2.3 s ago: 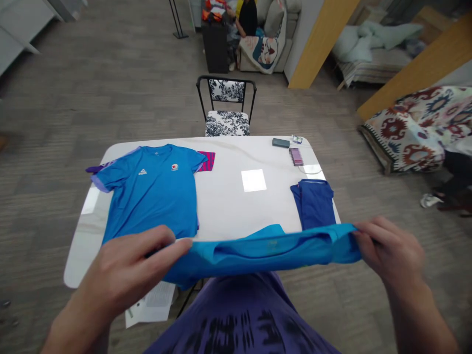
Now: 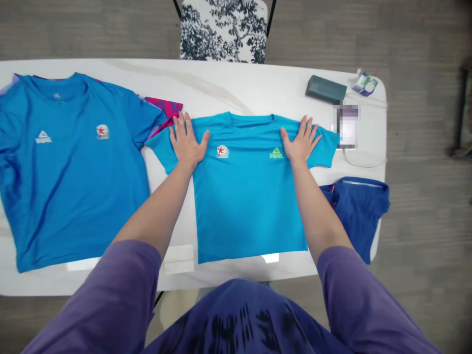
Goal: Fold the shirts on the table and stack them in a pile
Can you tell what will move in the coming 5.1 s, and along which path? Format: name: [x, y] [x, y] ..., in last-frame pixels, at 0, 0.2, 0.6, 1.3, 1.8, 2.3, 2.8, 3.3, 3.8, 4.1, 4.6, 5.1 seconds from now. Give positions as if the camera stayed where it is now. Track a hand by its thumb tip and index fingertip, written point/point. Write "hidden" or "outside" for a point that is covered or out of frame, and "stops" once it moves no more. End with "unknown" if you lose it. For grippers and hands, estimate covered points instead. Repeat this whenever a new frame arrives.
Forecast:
turquoise T-shirt with green logo: [249, 187] [246, 179] [247, 174] [247, 177] [247, 177] [247, 177] [247, 177] [247, 177] [249, 183] [246, 185] [222, 206] [238, 196]
left hand: [211, 131]/[197, 123] [211, 128]/[197, 122] [239, 124]/[228, 103] [227, 239]/[212, 212] [229, 181]/[218, 157] [230, 163]/[217, 141] [225, 163]/[214, 139] [143, 142]/[138, 130] [141, 143]/[139, 139] [134, 139]/[129, 135] [100, 152]/[87, 156] [226, 108]/[214, 115]
right hand: [290, 126]/[306, 115] [300, 127]/[306, 120] [269, 124]/[276, 108] [272, 234]/[286, 219] [270, 170]/[281, 151] [270, 156]/[279, 138] [267, 156]/[275, 139] [186, 256]/[189, 256] [190, 257]/[188, 259] [188, 265]/[183, 265] [167, 299]/[160, 299] [223, 288]/[222, 286]

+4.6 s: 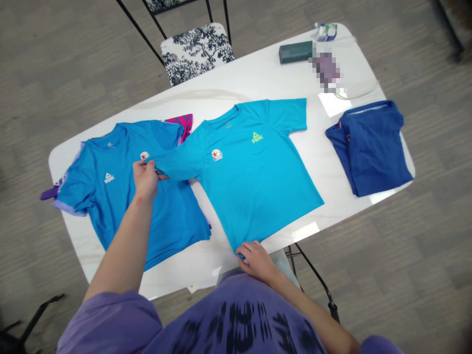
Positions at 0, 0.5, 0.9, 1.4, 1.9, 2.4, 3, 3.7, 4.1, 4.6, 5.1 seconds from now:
turquoise T-shirt with green logo: [252, 175] [261, 164] [261, 161] [260, 157] [261, 158] [259, 164] [259, 164] [259, 164] [259, 164] [259, 164] [261, 169]
left hand: [156, 159]/[149, 164] [227, 90]/[220, 101] [254, 110]/[245, 112] [258, 143]/[249, 135] [271, 183]/[259, 163] [269, 186]/[258, 164] [262, 182]/[256, 162] [273, 217]/[265, 205] [273, 222]/[266, 211] [275, 221]/[267, 211] [321, 201]/[318, 198]
right hand: [240, 257]/[234, 258] [282, 231]/[280, 229] [286, 222]/[284, 209] [293, 211]/[291, 205] [275, 235]/[276, 231] [279, 264]/[269, 251] [259, 231]/[262, 204] [270, 168]/[269, 151] [217, 145]/[210, 133] [265, 116]/[261, 106] [303, 103]/[302, 102]

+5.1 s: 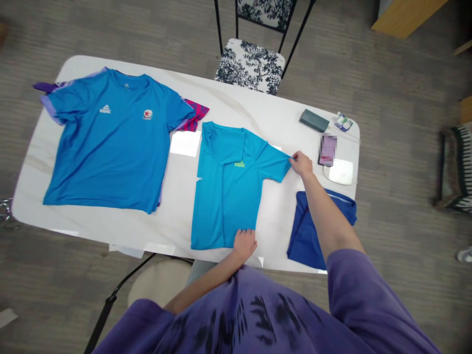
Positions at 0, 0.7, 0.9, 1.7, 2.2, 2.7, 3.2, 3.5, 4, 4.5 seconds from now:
turquoise T-shirt with green logo: [230, 187] [226, 186] [217, 184] [220, 185] [220, 185] [220, 185] [215, 192] [207, 205] [194, 200] [212, 177]
left hand: [255, 242]/[255, 239] [226, 251]/[228, 251] [202, 244]/[206, 245] [220, 228]/[221, 212] [223, 230]/[223, 211] [225, 238]/[223, 218] [179, 261]/[190, 259] [173, 274]/[179, 274] [152, 235]/[160, 230] [213, 170]/[216, 155]
right hand: [290, 161]/[291, 160] [270, 131]/[270, 130] [227, 115]/[229, 116] [181, 152]/[190, 133] [194, 163]/[200, 146] [209, 163]/[214, 148] [214, 276]/[206, 265] [201, 287]/[195, 283] [205, 238]/[204, 230] [216, 167]/[220, 154]

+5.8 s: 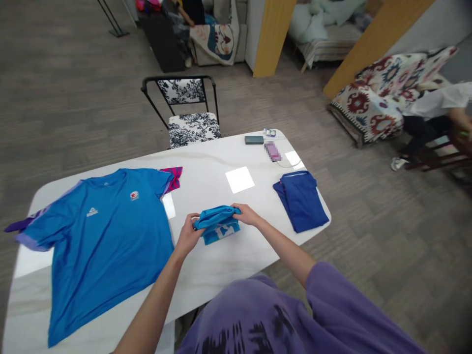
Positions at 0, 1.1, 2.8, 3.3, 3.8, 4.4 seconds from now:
turquoise T-shirt with green logo: [218, 222] [306, 201] stops
right hand: [234, 216]/[228, 213] [307, 191]/[306, 181] [337, 211]/[325, 213] [309, 277]/[308, 272] [273, 291]/[281, 289] unknown

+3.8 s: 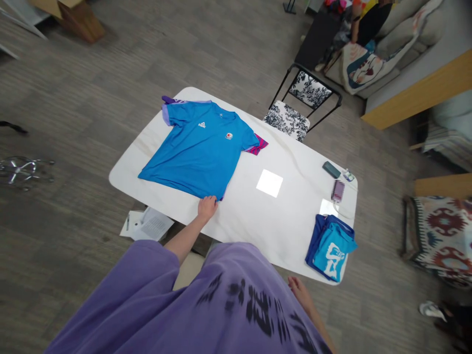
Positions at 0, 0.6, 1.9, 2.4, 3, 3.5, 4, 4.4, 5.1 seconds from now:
blue T-shirt with white logo: [201, 150] [205, 152] [213, 157] [269, 202] [275, 203] [277, 197] stops
left hand: [217, 204]/[217, 204] [222, 208]/[221, 209] [232, 215]/[234, 218] [294, 256]/[294, 253] [289, 169]/[289, 160] [290, 159]/[287, 150] [265, 208]/[265, 197] [268, 205]/[270, 190] [267, 205]/[266, 192]

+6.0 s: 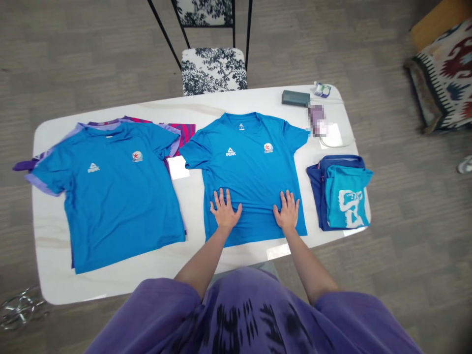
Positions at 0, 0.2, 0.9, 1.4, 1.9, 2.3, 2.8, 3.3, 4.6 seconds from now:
blue T-shirt with white logo: [251, 180] [251, 180] [251, 180] [254, 179] [253, 179] [249, 185] [250, 185] [260, 184] [265, 178]
left hand: [242, 206]/[231, 190] [238, 223]/[227, 200] [196, 154]/[187, 147] [187, 155]/[178, 153] [180, 154]/[173, 157] [174, 159]/[170, 160] [176, 159]/[175, 161] [233, 123]/[230, 127] [269, 151]/[261, 143]
right hand: [277, 205]/[282, 193] [281, 213]/[285, 200] [220, 242]/[224, 240] [210, 248]/[211, 245] [213, 256]/[211, 257] [209, 263]/[206, 264] [211, 265]/[209, 266] [271, 249]/[269, 247] [246, 237]/[254, 221]

